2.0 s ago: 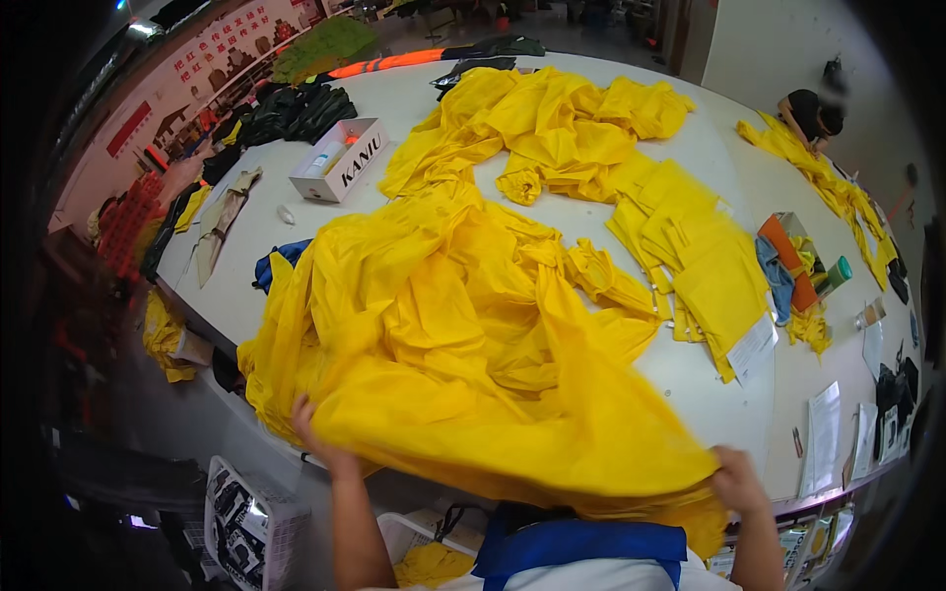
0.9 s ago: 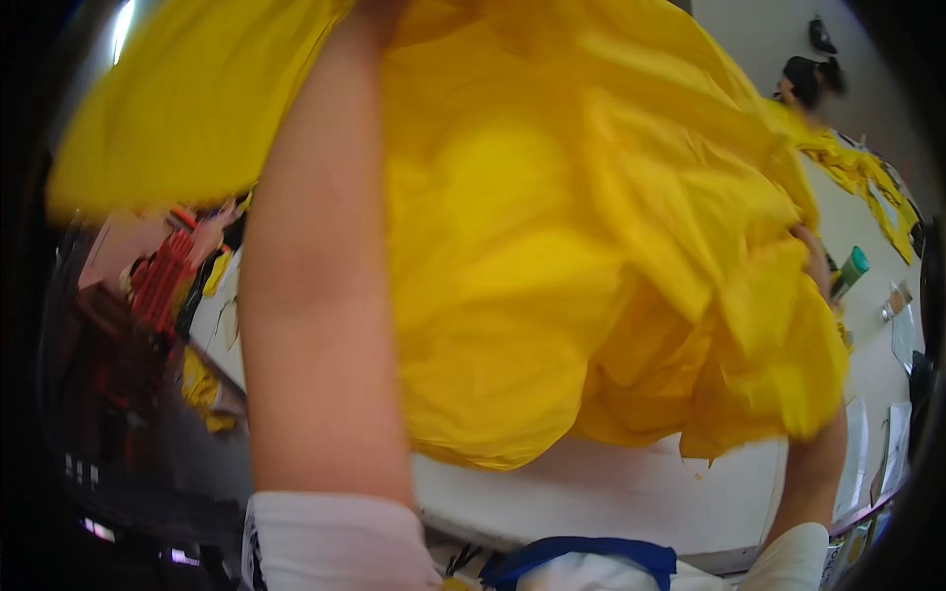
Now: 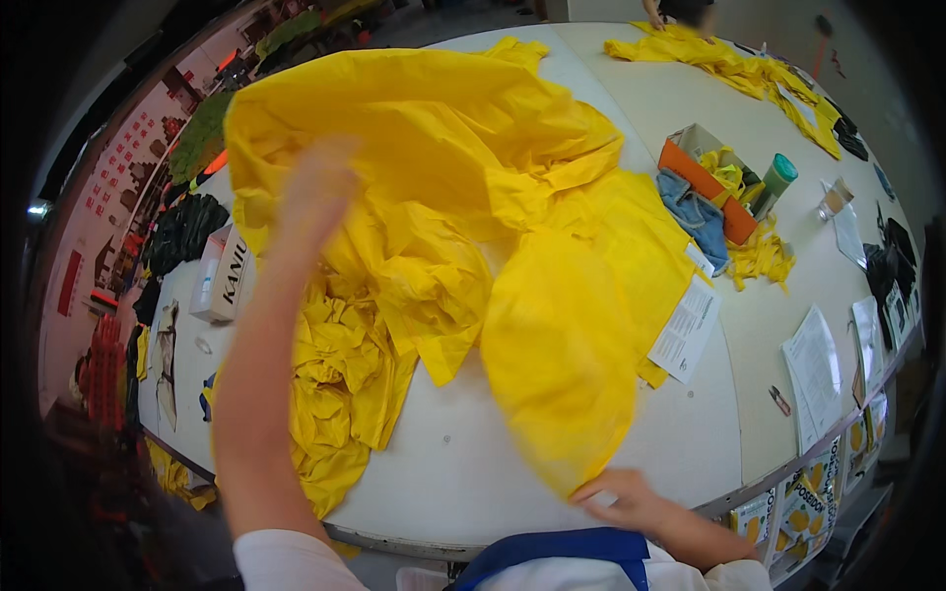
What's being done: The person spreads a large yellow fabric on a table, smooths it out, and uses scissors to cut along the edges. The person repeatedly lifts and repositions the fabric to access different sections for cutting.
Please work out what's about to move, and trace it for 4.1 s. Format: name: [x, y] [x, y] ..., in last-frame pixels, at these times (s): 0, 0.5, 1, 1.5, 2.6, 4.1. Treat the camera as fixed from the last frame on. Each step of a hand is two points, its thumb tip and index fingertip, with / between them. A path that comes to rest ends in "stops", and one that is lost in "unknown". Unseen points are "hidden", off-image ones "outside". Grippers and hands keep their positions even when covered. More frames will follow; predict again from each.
yellow hooded raincoat: [473, 222] [460, 259] [471, 368] [499, 443] [524, 361] [540, 349]
left hand: [372, 182]/[369, 158] [527, 446]/[503, 431] [485, 531]/[512, 486] [612, 539]/[594, 518] [567, 527]/[558, 509] [620, 528]/[623, 489]
right hand: [583, 502]/[574, 498] [587, 380]/[577, 373] [716, 491]/[684, 467] [647, 518]/[623, 490] [708, 456]/[703, 450] [574, 406]/[575, 407]

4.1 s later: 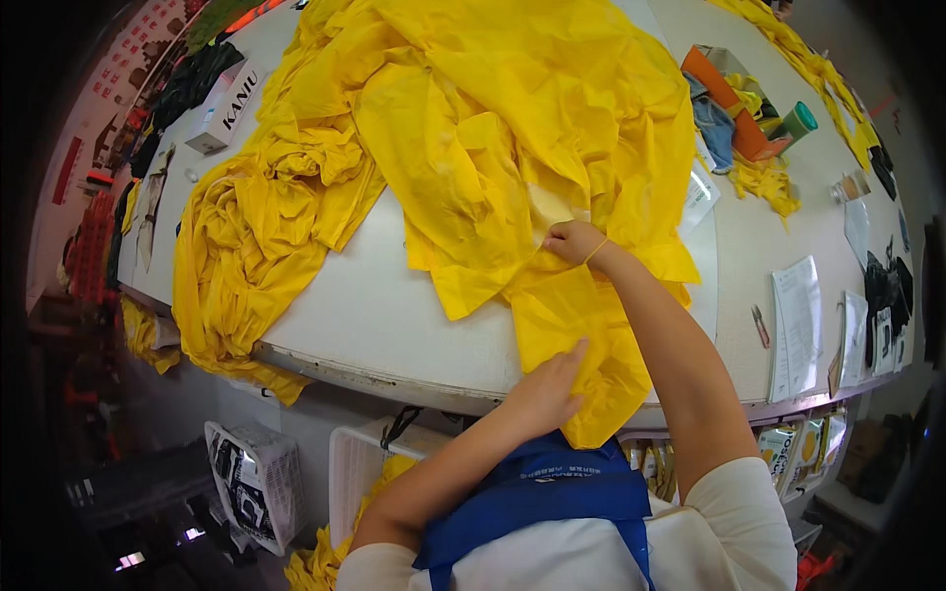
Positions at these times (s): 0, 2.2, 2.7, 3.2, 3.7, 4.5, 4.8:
yellow hooded raincoat: [525, 163] [543, 193] [538, 201] [538, 201] [533, 202] [542, 195] [542, 195]
small thread snips: [760, 327] [756, 323] [607, 298] [608, 294] [579, 293] [586, 294] [598, 300]
left hand: [569, 396]/[582, 345] [575, 312]/[567, 305] [576, 315]/[568, 311] [550, 303]/[550, 302] [536, 285]/[544, 286] [566, 292]/[566, 282] [568, 322]/[553, 295]
right hand: [548, 240]/[549, 245] [757, 335]/[760, 323] [609, 318]/[613, 296] [616, 307]/[617, 296] [590, 310]/[592, 293] [592, 309]/[591, 301] [599, 311]/[594, 305]

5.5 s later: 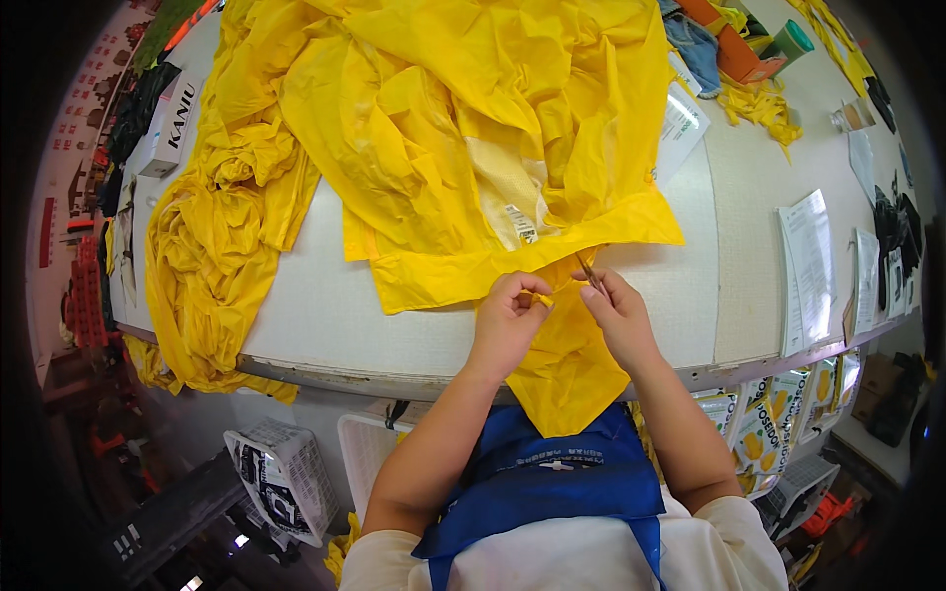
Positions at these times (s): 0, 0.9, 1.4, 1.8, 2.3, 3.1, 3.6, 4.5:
yellow hooded raincoat: [488, 148] [491, 154] [490, 154] [492, 153] [491, 153] [491, 154] [494, 140] [476, 111]
small thread snips: [591, 275] [581, 309] [588, 311] [614, 256] [601, 329] [603, 333] [681, 273] [710, 277]
left hand: [546, 308]/[544, 290] [550, 322]/[542, 313] [553, 329]/[551, 323] [557, 329]/[555, 324] [554, 340]/[567, 334] [558, 351]/[570, 343] [506, 272]/[505, 260] [544, 355]/[537, 316]
right hand: [581, 292]/[576, 280] [584, 330]/[590, 299] [578, 322]/[574, 302] [594, 282]/[586, 282] [599, 343]/[606, 326] [604, 346]/[609, 330] [682, 289]/[697, 267] [559, 303]/[577, 267]

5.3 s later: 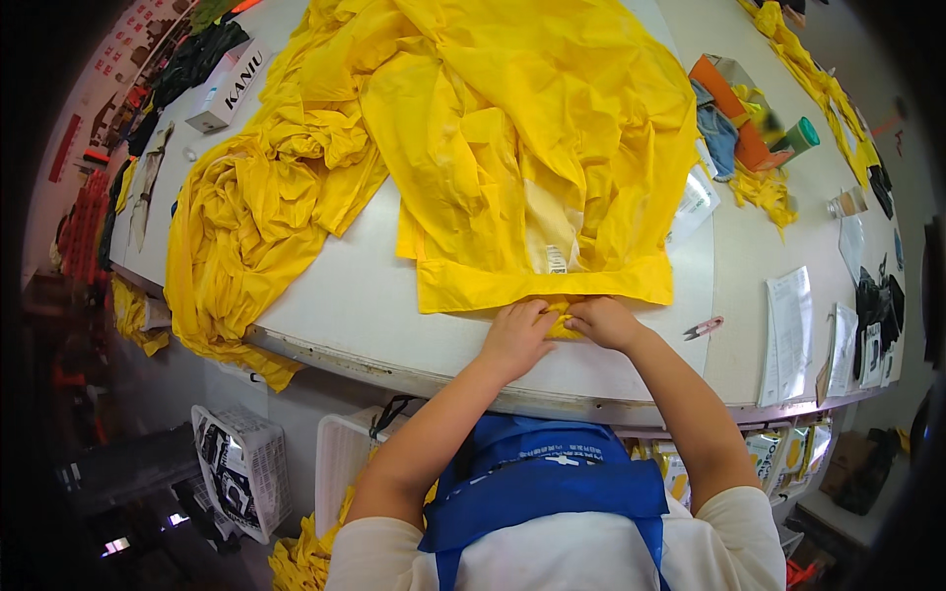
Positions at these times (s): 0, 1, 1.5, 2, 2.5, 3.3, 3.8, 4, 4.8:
yellow hooded raincoat: [532, 163] [526, 105] [534, 120] [534, 142] [541, 149] [550, 154] [559, 138] [556, 141] [563, 146]
left hand: [551, 332]/[555, 314] [546, 297]/[544, 281] [536, 302]/[537, 289] [527, 303]/[525, 297] [590, 329]/[594, 321] [493, 281]/[484, 280] [495, 226]/[488, 236] [517, 247]/[506, 256] [635, 394]/[640, 394]
right hand: [572, 327]/[574, 320] [582, 300]/[587, 277] [583, 305]/[591, 293] [582, 313]/[588, 304] [625, 336]/[623, 319] [664, 326]/[670, 324] [712, 266]/[713, 273] [720, 283]/[718, 279] [753, 97]/[739, 59]

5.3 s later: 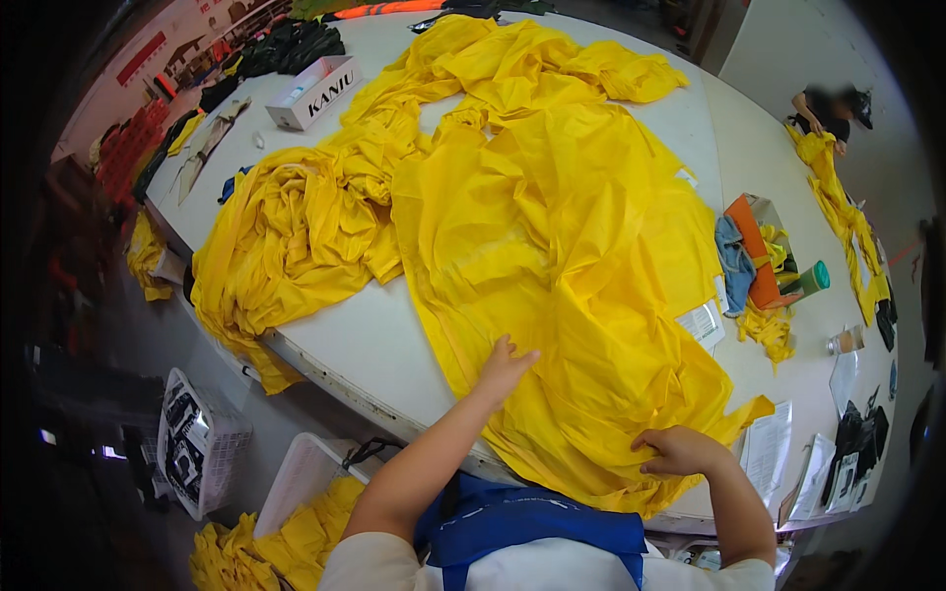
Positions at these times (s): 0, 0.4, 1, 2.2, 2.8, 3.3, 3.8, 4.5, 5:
yellow hooded raincoat: [569, 310] [555, 321] [506, 311] [544, 336] [523, 298] [535, 300] [548, 304] [559, 332] [564, 352]
left hand: [530, 350]/[509, 337] [523, 354]/[531, 340] [496, 377]/[504, 379] [528, 405]/[541, 405] [440, 321]/[415, 305] [437, 291]/[444, 280] [445, 319]/[448, 301] [416, 322]/[409, 321] [487, 364]/[483, 360]
right hand: [646, 471]/[643, 445] [627, 479]/[617, 451] [505, 377]/[496, 355] [576, 409]/[575, 383] [509, 365]/[508, 361] [482, 381]/[480, 378] [499, 407]/[499, 407] [519, 440]/[514, 435] [503, 398]/[500, 386]

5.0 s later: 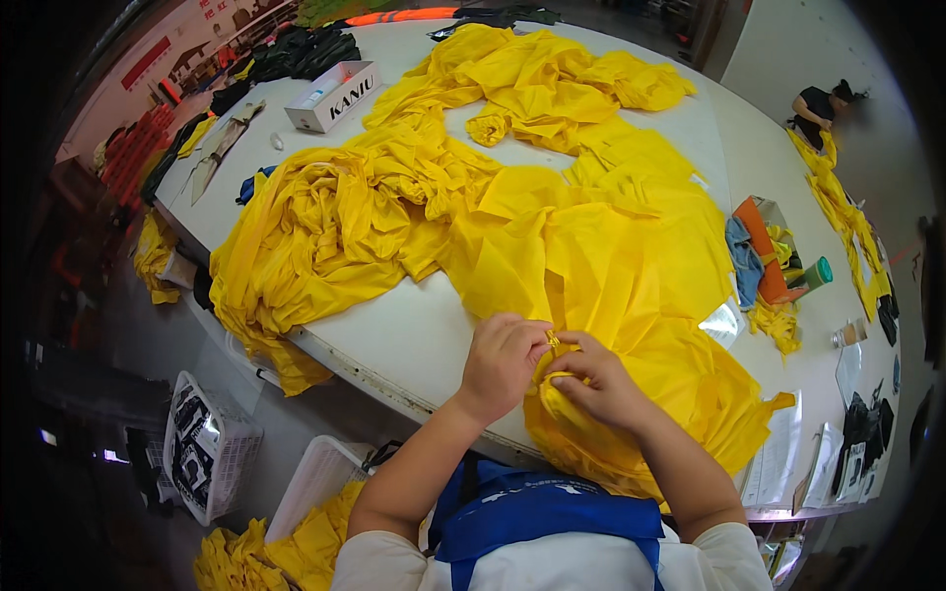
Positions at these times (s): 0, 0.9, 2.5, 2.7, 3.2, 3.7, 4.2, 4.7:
yellow hooded raincoat: [613, 332] [617, 335] [622, 374] [624, 374] [642, 390] [648, 381] [650, 387] [646, 375]
small thread snips: hidden hidden hidden hidden hidden [718, 432] [701, 430] [669, 424]
left hand: [543, 346]/[542, 341] [564, 368]/[562, 363] [448, 341]/[458, 341] [475, 358]/[476, 338] [579, 410]/[588, 394] [578, 412]/[590, 365] [623, 433]/[619, 383] [622, 433]/[623, 386]
right hand: [557, 379]/[554, 368] [594, 370]/[602, 368] [699, 405]/[691, 391] [705, 403]/[699, 389] [752, 439]/[756, 440] [709, 437]/[712, 431] [756, 408]/[760, 389] [670, 441]/[674, 409]

